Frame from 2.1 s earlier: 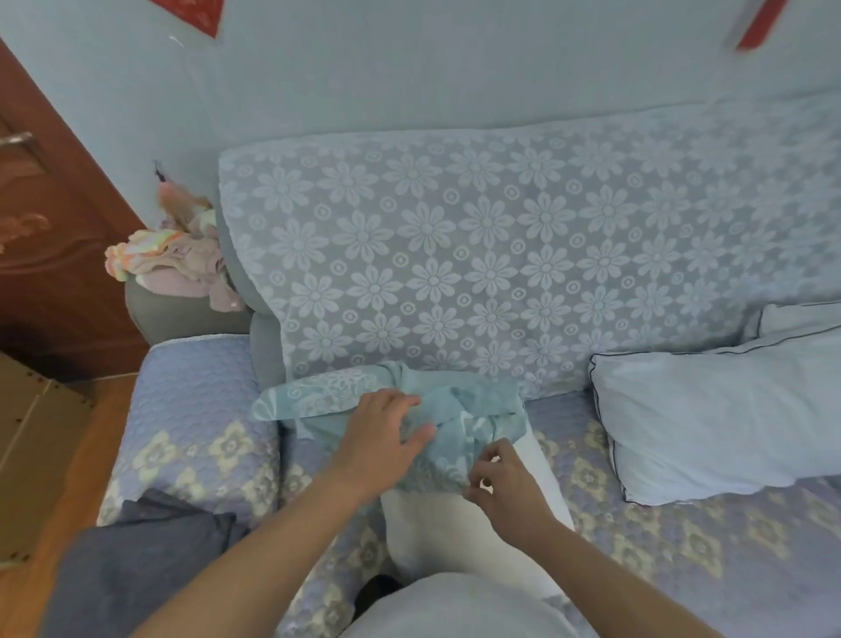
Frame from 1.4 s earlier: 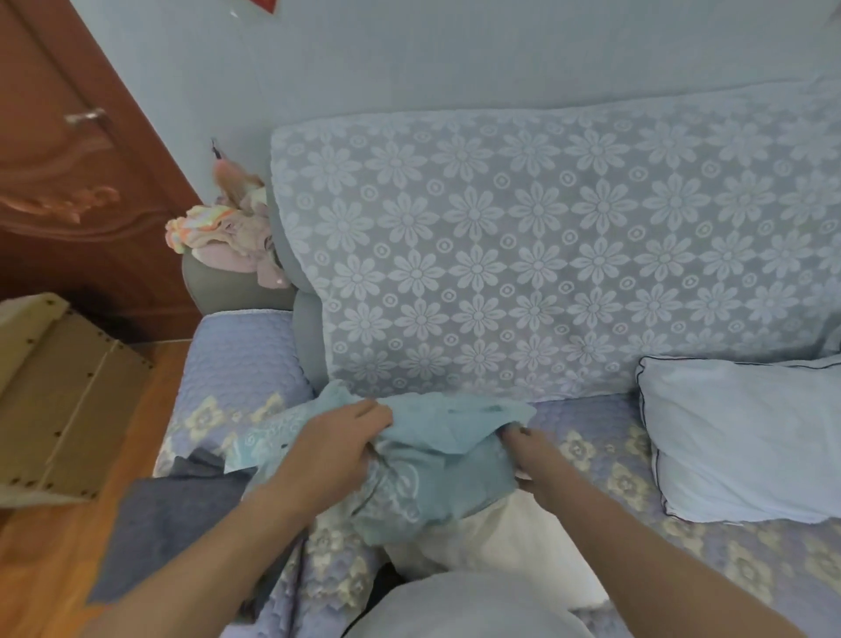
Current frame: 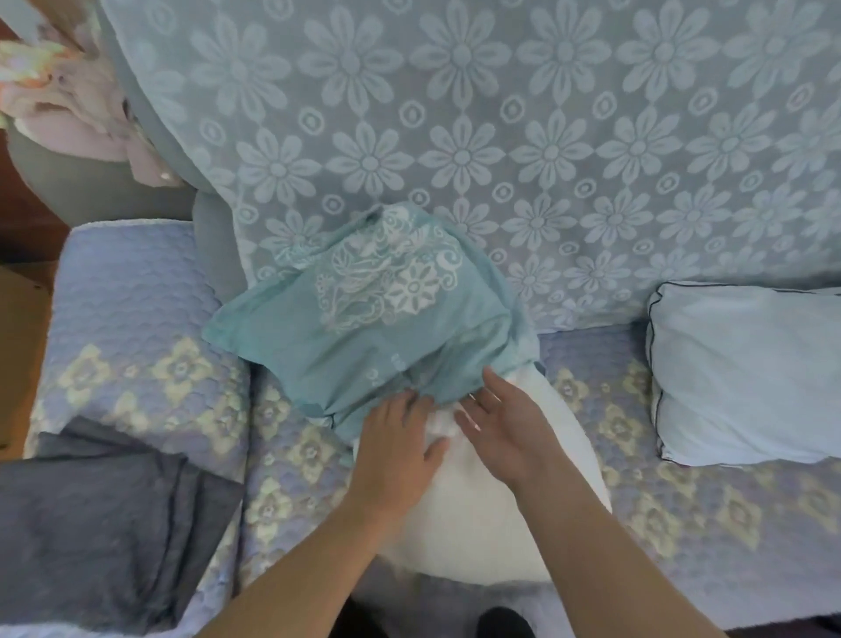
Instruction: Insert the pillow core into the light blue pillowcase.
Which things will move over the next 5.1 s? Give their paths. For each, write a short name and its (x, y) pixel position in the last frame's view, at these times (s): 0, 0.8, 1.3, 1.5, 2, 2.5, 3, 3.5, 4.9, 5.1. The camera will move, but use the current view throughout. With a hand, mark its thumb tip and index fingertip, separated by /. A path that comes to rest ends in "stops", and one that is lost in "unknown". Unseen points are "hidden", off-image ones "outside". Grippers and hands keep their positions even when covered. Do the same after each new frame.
light blue pillowcase: (388, 322) (359, 417) (370, 413) (371, 421) (351, 430) (365, 422) (377, 445) (369, 438) (297, 451) (303, 458)
left hand: (448, 439)/(427, 398) (438, 547)/(435, 500) (480, 514)/(486, 520) (497, 566)/(499, 560) (477, 557)/(485, 542) (358, 438)/(362, 420) (367, 383)/(342, 345) (369, 404)/(358, 426) (344, 461)/(353, 468) (386, 477)/(391, 462)
right hand: (478, 374)/(464, 369) (500, 427)/(477, 429) (474, 396)/(494, 365) (418, 379)/(432, 373) (412, 379)/(434, 399) (457, 488)/(463, 506) (459, 483)/(476, 513) (445, 482)/(478, 503) (390, 412)/(398, 391) (358, 402)/(377, 404)

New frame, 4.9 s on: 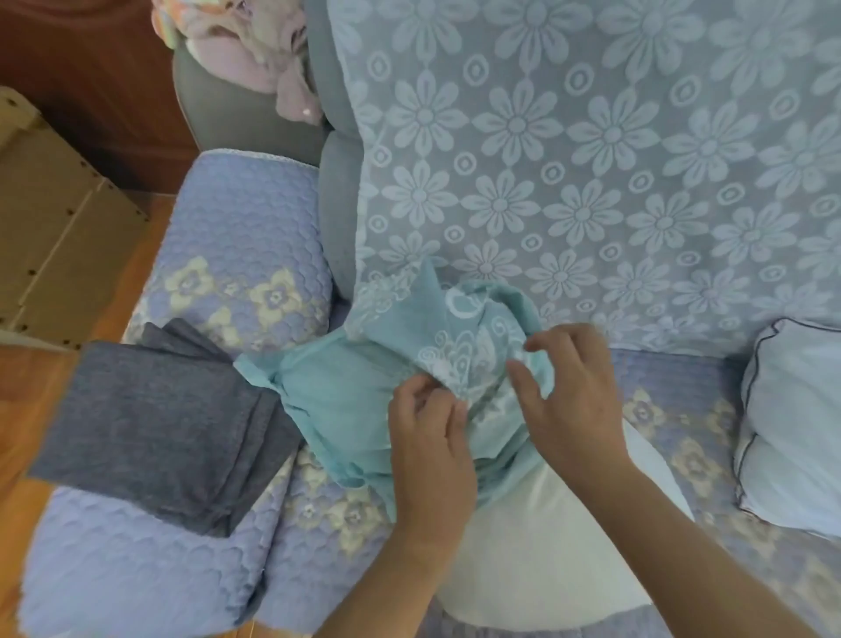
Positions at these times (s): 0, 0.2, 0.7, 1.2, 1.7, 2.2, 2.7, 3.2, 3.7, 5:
light blue pillowcase: (407, 381) (412, 389) (465, 398) (486, 400) (475, 412) (478, 407) (472, 433) (486, 425) (484, 439) (530, 576)
left hand: (451, 403)/(459, 412) (490, 430)/(499, 416) (459, 364)/(444, 323) (480, 363)/(454, 339) (557, 370)/(563, 372) (524, 441)/(528, 462) (608, 419)/(650, 394) (509, 409)/(526, 376) (542, 324)/(490, 334) (656, 386)/(628, 448)
right hand: (511, 363)/(524, 343) (483, 345)/(499, 352) (563, 403)/(568, 419) (586, 418)/(586, 431) (581, 437)/(590, 458) (567, 451)/(570, 467) (561, 450)/(556, 433) (555, 466)/(552, 438) (624, 423)/(602, 436) (684, 509)/(694, 525)

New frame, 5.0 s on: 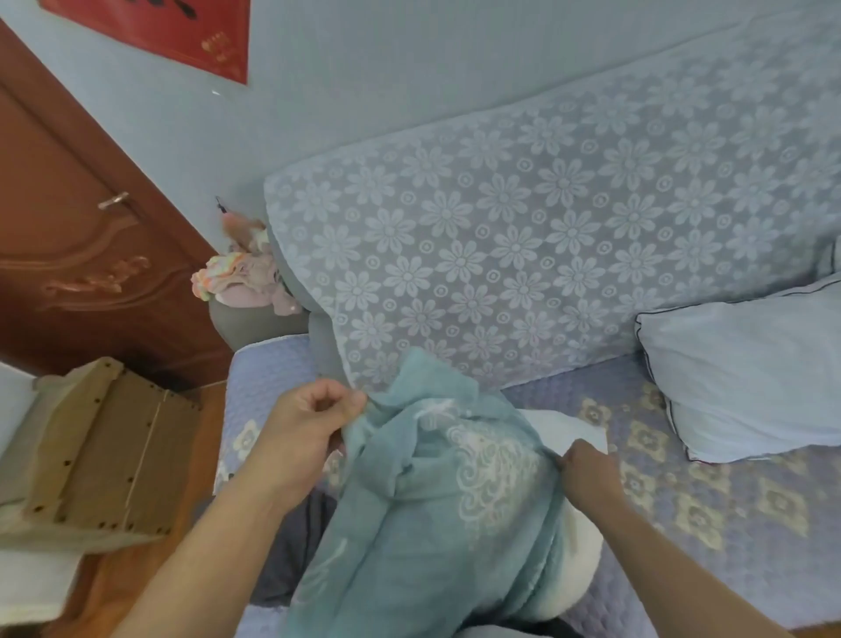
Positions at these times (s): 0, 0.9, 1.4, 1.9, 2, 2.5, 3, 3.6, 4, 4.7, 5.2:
light blue pillowcase: (434, 500) (430, 500) (428, 484) (421, 498) (410, 503) (418, 489) (424, 481) (420, 453) (413, 443) (394, 432) (445, 437)
left hand: (376, 400)/(371, 416) (400, 492)/(404, 489) (395, 470)/(399, 472) (379, 558)/(389, 549) (381, 567)/(389, 560) (426, 528)/(426, 533) (405, 515)/(409, 512) (409, 404)/(392, 399) (390, 402)/(372, 422) (347, 377)/(327, 367) (448, 456)/(435, 439)
right hand: (562, 459)/(569, 466) (578, 464)/(577, 472) (558, 450)/(560, 455) (537, 437)/(541, 444) (528, 441)/(531, 447) (422, 384)/(417, 390) (514, 428)/(516, 423) (474, 403)/(480, 410) (481, 416)/(486, 430) (522, 417)/(531, 425) (584, 442)/(589, 452)

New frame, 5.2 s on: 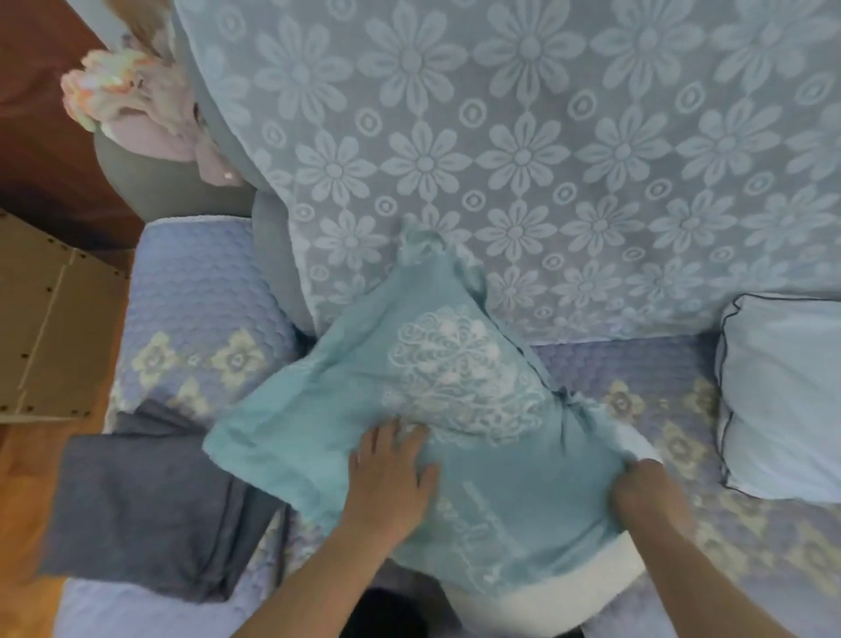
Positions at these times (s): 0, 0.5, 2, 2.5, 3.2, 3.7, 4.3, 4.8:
light blue pillowcase: (434, 421) (462, 412) (328, 604) (299, 543) (263, 550) (273, 575) (497, 614) outside
white pillow core: (565, 572) (565, 572) outside (497, 505) (209, 304) (229, 335) hidden (516, 324)
left hand: (436, 461)/(420, 425) (436, 557)/(431, 533) outside (278, 615)/(272, 583) outside/(41, 567) outside outside (64, 539)/(119, 516)
right hand: (629, 473)/(628, 479) (637, 484)/(631, 502) outside (755, 401)/(771, 403) (435, 442)/(447, 438) (729, 154)/(685, 185) unknown

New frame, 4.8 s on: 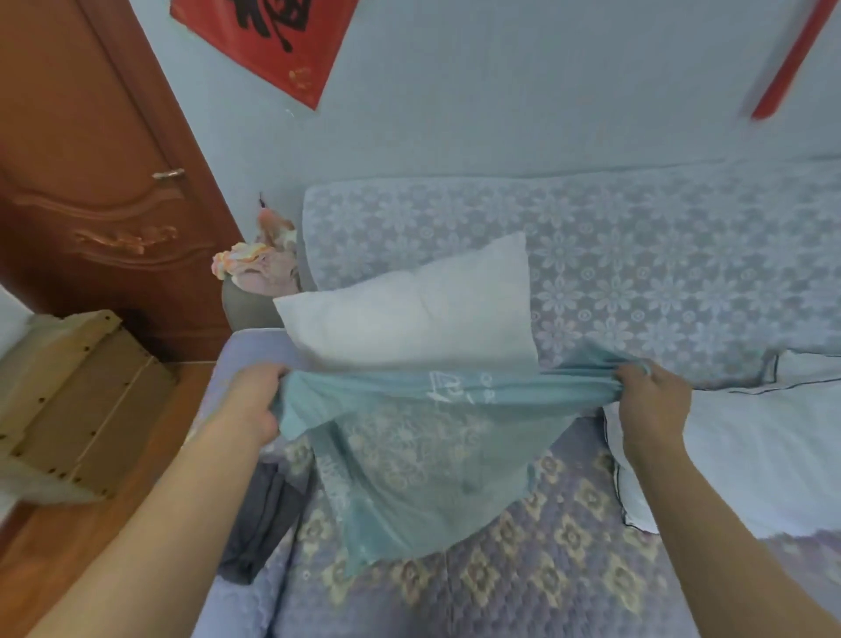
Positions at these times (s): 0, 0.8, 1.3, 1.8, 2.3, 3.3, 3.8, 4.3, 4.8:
light blue pillowcase: (434, 447) (468, 463) (463, 370) (423, 413) (476, 487) (481, 469) (492, 464) (497, 474) (413, 477)
white pillow core: (427, 335) (451, 360) (454, 268) (450, 283) (595, 513) stops
left hand: (297, 370)/(305, 373) (306, 339)/(334, 337) (310, 237)/(341, 230) (398, 287)/(394, 299) (502, 575)/(512, 591) (476, 507)/(479, 484) (472, 503)/(466, 486) (422, 465)/(388, 455) (350, 480)/(341, 463)
right hand: (616, 370)/(611, 372) (586, 266)/(570, 289) (641, 199)/(612, 217) (587, 207)/(571, 227) (634, 505)/(630, 511) (536, 443)/(543, 446) (544, 550)/(546, 562) (594, 529)/(596, 530) (488, 502)/(495, 507)

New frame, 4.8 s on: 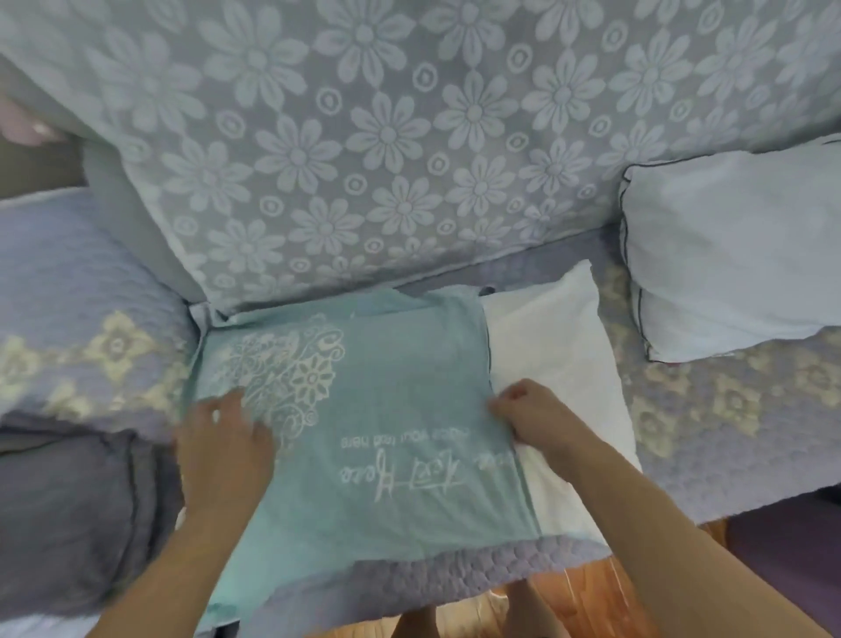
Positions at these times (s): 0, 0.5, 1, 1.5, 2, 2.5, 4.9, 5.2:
light blue pillowcase: (355, 434) (372, 405) (438, 414) (528, 404) hidden hidden (282, 376) (242, 398)
white pillow core: (552, 388) (552, 388) (552, 388) (642, 336) hidden hidden (373, 492) (373, 516)
left hand: (257, 431)/(236, 407) (414, 416)/(397, 376) (529, 364)/(571, 346) (502, 210)/(492, 226) unknown
right hand: (486, 407)/(497, 408) (531, 331)/(539, 335) (598, 503)/(590, 510) (706, 466)/(702, 473) unknown

